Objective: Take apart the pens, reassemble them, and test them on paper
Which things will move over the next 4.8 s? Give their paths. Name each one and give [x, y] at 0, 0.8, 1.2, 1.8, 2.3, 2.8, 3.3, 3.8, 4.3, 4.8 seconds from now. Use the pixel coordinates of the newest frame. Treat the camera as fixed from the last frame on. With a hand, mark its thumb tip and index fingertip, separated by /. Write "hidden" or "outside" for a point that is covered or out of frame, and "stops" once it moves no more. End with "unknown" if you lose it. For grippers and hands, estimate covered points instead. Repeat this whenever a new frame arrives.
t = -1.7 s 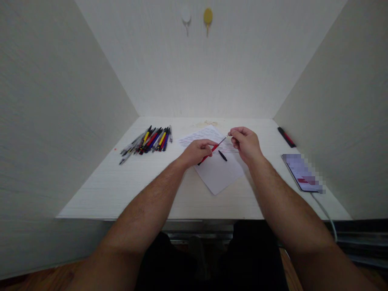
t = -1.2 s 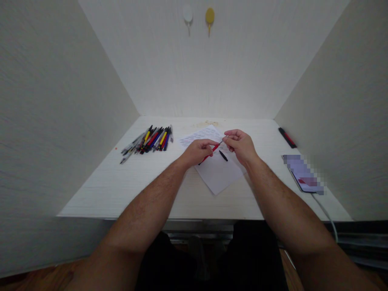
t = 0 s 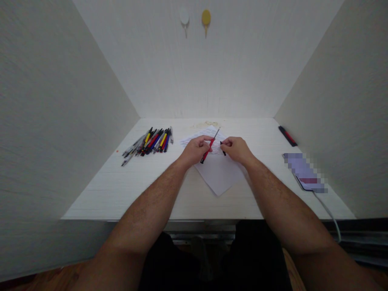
black pen grip tip: [223, 150] [221, 139] [221, 139] [223, 138] [236, 130] [234, 131] [226, 137] stops
left hand: [211, 146]/[215, 140] [213, 151]/[218, 144] stops
right hand: [221, 147]/[222, 147] [223, 138]/[225, 138] [222, 139]/[224, 139] [225, 136]/[226, 137] [238, 126]/[239, 127] [235, 128]/[236, 128] [227, 135]/[228, 134] [225, 136]/[226, 136] stops

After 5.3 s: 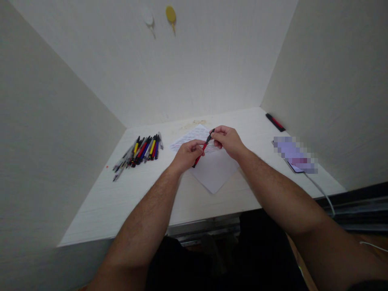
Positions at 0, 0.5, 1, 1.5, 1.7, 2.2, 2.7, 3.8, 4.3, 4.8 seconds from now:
red pen barrel with refill: [201, 154] [201, 153] [200, 153] [201, 153] [201, 153] [204, 148] stops

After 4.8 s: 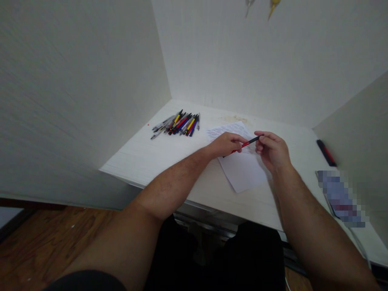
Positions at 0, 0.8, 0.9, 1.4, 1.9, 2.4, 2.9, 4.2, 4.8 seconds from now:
red pen barrel with refill: [243, 145] [245, 145] [245, 146] [238, 150] [240, 148] [237, 152] [238, 150] [240, 152] [243, 150]
left hand: [240, 148]/[248, 144] [240, 148]/[249, 144] [241, 149]/[248, 145] [242, 147]/[250, 146] [243, 150]/[246, 147] [243, 150]/[248, 149] [245, 148]/[249, 149] [250, 152]/[245, 151] [249, 148]/[246, 152]
right hand: [258, 138]/[256, 134] [256, 137]/[262, 142] [255, 137]/[263, 144] [258, 138]/[255, 135] [255, 135]/[262, 142] [258, 135]/[255, 136] [258, 135]/[254, 136] [257, 135]/[261, 142] [257, 133]/[257, 137]

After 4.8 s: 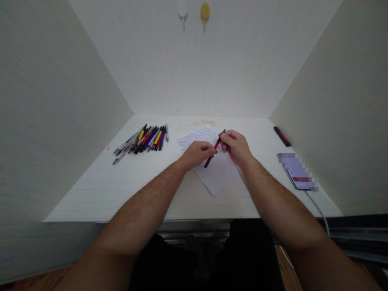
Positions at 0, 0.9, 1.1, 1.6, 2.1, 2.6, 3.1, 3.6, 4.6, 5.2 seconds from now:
red pen barrel with refill: [212, 153] [228, 135] [225, 143] [221, 143] [222, 142] [225, 140] [227, 140] [225, 142] [227, 141] [224, 144]
black pen grip tip: [221, 137] [221, 133] [222, 132] [226, 130] [230, 130] [220, 139] [212, 148] [211, 150] [213, 149] [209, 152]
left hand: [217, 151]/[215, 154] [196, 152]/[201, 146] [201, 147]/[203, 146] [220, 157]/[217, 153] [218, 156]/[212, 152] [211, 145]/[209, 148] [196, 149]/[198, 143] stops
right hand: [219, 135]/[222, 138] [220, 145]/[219, 130] [222, 142]/[219, 131] [222, 143]/[221, 134] [224, 140]/[225, 133] [224, 137]/[227, 132] [210, 148]/[211, 149] [210, 149]/[210, 150] [213, 148]/[213, 149] [210, 150]/[210, 151]

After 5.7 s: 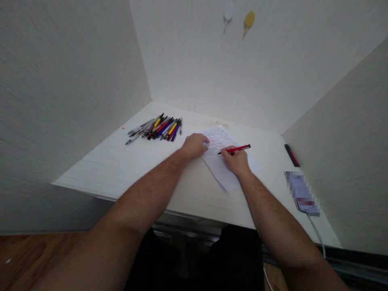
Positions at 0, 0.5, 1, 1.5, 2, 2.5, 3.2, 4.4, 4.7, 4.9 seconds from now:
red pen barrel with refill: [238, 149] [236, 149] [237, 149] [235, 150] [242, 147] [234, 150] [234, 147] [234, 146] [235, 144] [237, 141]
black pen grip tip: [222, 153] [220, 153] [221, 153] [219, 153] [229, 146] [247, 137] [247, 136] [249, 136] [249, 134] [249, 132]
left hand: [206, 148]/[208, 143] [206, 147]/[208, 143] [206, 148]/[208, 143] [206, 147]/[208, 143] [206, 148]/[208, 143] [211, 143]/[214, 141] [223, 156]/[224, 155] [223, 154]/[224, 154] [222, 153]/[222, 155] [221, 151]/[221, 153]
right hand: [223, 151]/[222, 152] [221, 152]/[219, 153] [221, 152]/[220, 152] [221, 152]/[219, 152] [227, 147]/[226, 146] [242, 140]/[244, 138] [241, 138]/[246, 140] [243, 137]/[248, 140] [243, 138]/[250, 137] [236, 140]/[239, 138]

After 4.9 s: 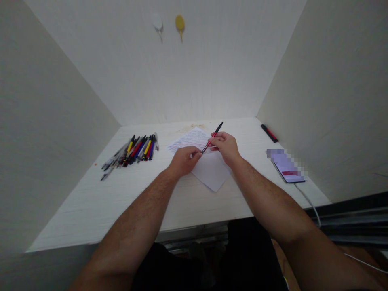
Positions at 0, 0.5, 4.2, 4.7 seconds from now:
red pen barrel with refill: [211, 139] [205, 139] hidden [268, 134]
black pen grip tip: [219, 127] [210, 124] hidden hidden
right hand: [209, 139]/[212, 136] [200, 150]/[201, 148] unknown

